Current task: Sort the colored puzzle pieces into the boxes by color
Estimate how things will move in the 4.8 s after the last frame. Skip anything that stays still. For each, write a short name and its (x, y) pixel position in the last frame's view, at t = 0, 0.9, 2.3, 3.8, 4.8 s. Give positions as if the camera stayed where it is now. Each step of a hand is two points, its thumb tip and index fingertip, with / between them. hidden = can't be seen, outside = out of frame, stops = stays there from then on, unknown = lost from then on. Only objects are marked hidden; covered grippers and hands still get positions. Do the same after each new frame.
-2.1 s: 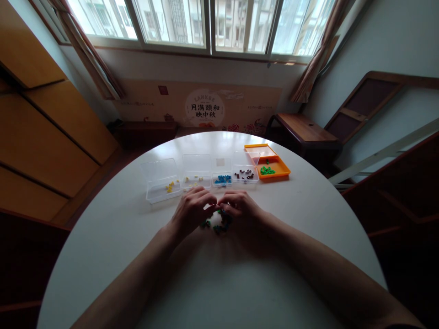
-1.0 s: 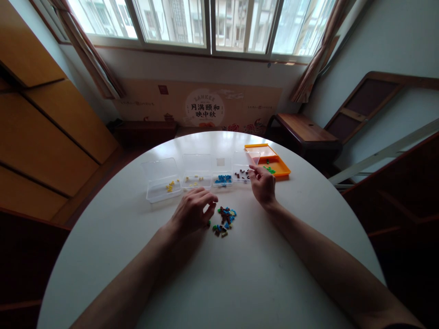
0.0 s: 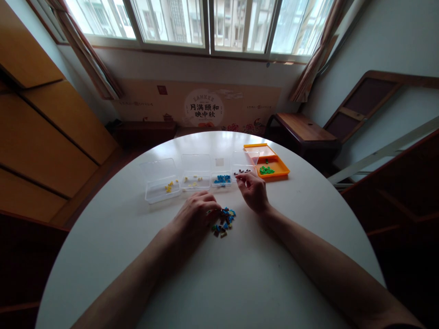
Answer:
small brown puzzle piece: hidden (219, 199) (246, 171) hidden hidden
small brown puzzle piece: hidden hidden hidden (217, 204) (247, 172)
left hand: (219, 213)/(223, 214) (219, 197)/(219, 201) (222, 210)/(220, 213) (219, 202)/(211, 208) (210, 214)/(210, 214)
right hand: (240, 180)/(235, 179) (222, 204)/(223, 203) (248, 172)/(246, 172) (221, 202)/(221, 205) (249, 173)/(247, 173)

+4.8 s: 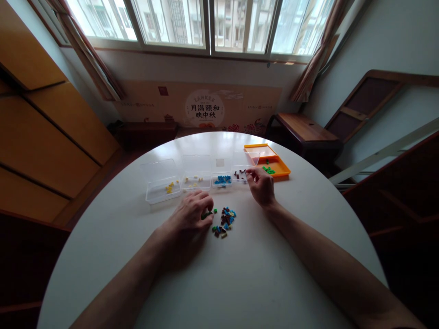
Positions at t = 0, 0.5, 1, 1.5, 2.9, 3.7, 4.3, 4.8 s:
small green puzzle piece: (215, 211) (215, 211) (215, 211) (215, 211) (217, 208) (220, 200) (228, 188) (270, 163)
left hand: (209, 215)/(209, 215) (213, 211)/(213, 214) (216, 201)/(217, 203) (219, 202)/(219, 206) (217, 206)/(219, 210) (219, 201)/(221, 203) (216, 199)/(215, 201) (204, 195)/(207, 195)
right hand: (248, 173)/(246, 173) (246, 175)/(243, 175) (222, 201)/(220, 203) (220, 202)/(221, 204) (233, 186)/(230, 187) (221, 200)/(219, 199) (230, 189)/(226, 191) (272, 163)/(270, 160)

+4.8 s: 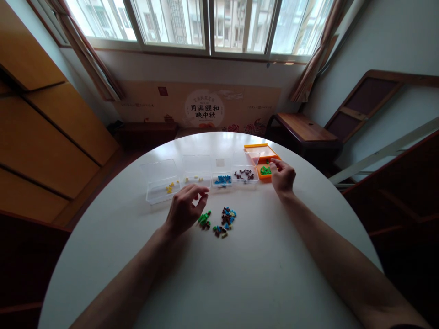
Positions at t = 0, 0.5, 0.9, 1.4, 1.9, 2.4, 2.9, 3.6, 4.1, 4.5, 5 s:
small green puzzle piece: hidden hidden (201, 218) (220, 203) (254, 165) (274, 164) hidden hidden hidden hidden hidden
small green puzzle piece: hidden hidden hidden hidden hidden hidden hidden (217, 208) (221, 202) (226, 201) (233, 186)
left hand: (205, 195)/(209, 195) (197, 219)/(200, 218) (199, 219)/(200, 221) (220, 204)/(219, 208) (211, 203)/(218, 204) (209, 209)/(219, 208) (216, 208)/(220, 211) (218, 208)/(216, 210) (222, 202)/(220, 204) (227, 203)/(225, 203) (227, 209)/(221, 206)
right hand: (272, 163)/(270, 160) (260, 169)/(257, 167) (242, 180)/(238, 179) (223, 205)/(221, 205) (256, 167)/(254, 167) (277, 163)/(275, 160) (248, 176)/(245, 176) (232, 197)/(228, 201) (230, 200)/(225, 199) (228, 203)/(222, 204) (235, 189)/(231, 189)

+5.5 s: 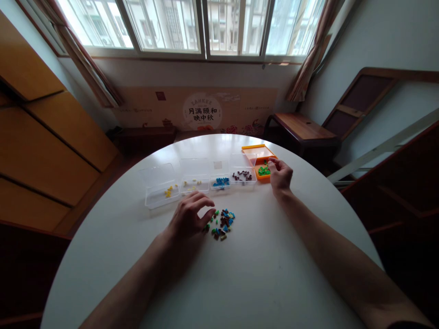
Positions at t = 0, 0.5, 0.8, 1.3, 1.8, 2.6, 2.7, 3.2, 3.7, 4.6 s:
small green puzzle piece: hidden hidden hidden (217, 202) (219, 202) (265, 162) (266, 163) (268, 163) hidden hidden
left hand: (213, 210)/(214, 210) (211, 213)/(216, 214) (214, 210)/(214, 214) (216, 203)/(215, 206) (217, 202)/(216, 207) (214, 209)/(216, 211) (214, 210)/(215, 212) (206, 215)/(215, 214) (212, 217)/(211, 219) (218, 203)/(216, 209)
right hand: (270, 161)/(269, 160) (260, 165)/(257, 164) (246, 174)/(243, 173) (222, 206)/(223, 206) (222, 205)/(220, 205) (268, 160)/(266, 159) (269, 161)/(267, 160) (270, 162)/(268, 160) (259, 167)/(257, 164) (220, 208)/(223, 208)

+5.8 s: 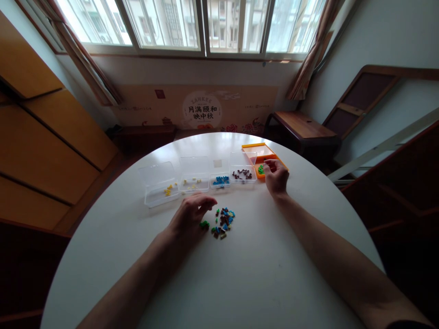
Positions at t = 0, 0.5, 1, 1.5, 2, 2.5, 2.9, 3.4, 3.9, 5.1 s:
small green puzzle piece: hidden hidden hidden (216, 203) (218, 204) (247, 170) (269, 162) hidden hidden hidden
small brown puzzle piece: hidden hidden hidden hidden hidden hidden hidden hidden (220, 211) (229, 185)
left hand: (212, 203)/(216, 206) (214, 204)/(213, 209) (218, 210)/(222, 211) (217, 203)/(216, 204) (218, 203)/(216, 206) (218, 205)/(216, 205) (216, 206)/(215, 207) (216, 213)/(227, 209) (219, 211)/(221, 213) (216, 201)/(218, 199)
right hand: (266, 164)/(264, 163) (258, 167)/(256, 167) (256, 168)/(254, 168) (223, 201)/(221, 201) (219, 205)/(218, 205) (247, 170)/(246, 169) (271, 160)/(270, 159) (263, 163)/(260, 162) (252, 169)/(249, 168) (232, 186)/(232, 189)

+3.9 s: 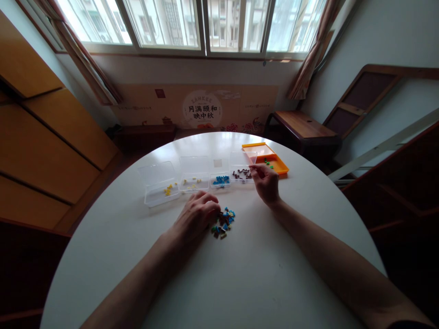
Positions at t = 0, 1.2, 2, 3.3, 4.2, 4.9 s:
small brown puzzle piece: (219, 211) (229, 185) (248, 172) hidden hidden hidden
small brown puzzle piece: hidden hidden hidden (219, 201) (245, 172) hidden
left hand: (219, 211)/(220, 214) (215, 201)/(217, 199) (211, 215)/(219, 215) (217, 201)/(217, 203) (217, 203)/(217, 204) (220, 213)/(229, 208)
right hand: (252, 169)/(249, 168) (232, 186)/(231, 189) (250, 172)/(248, 172) (222, 201)/(223, 204) (246, 173)/(246, 174) (249, 172)/(247, 173)

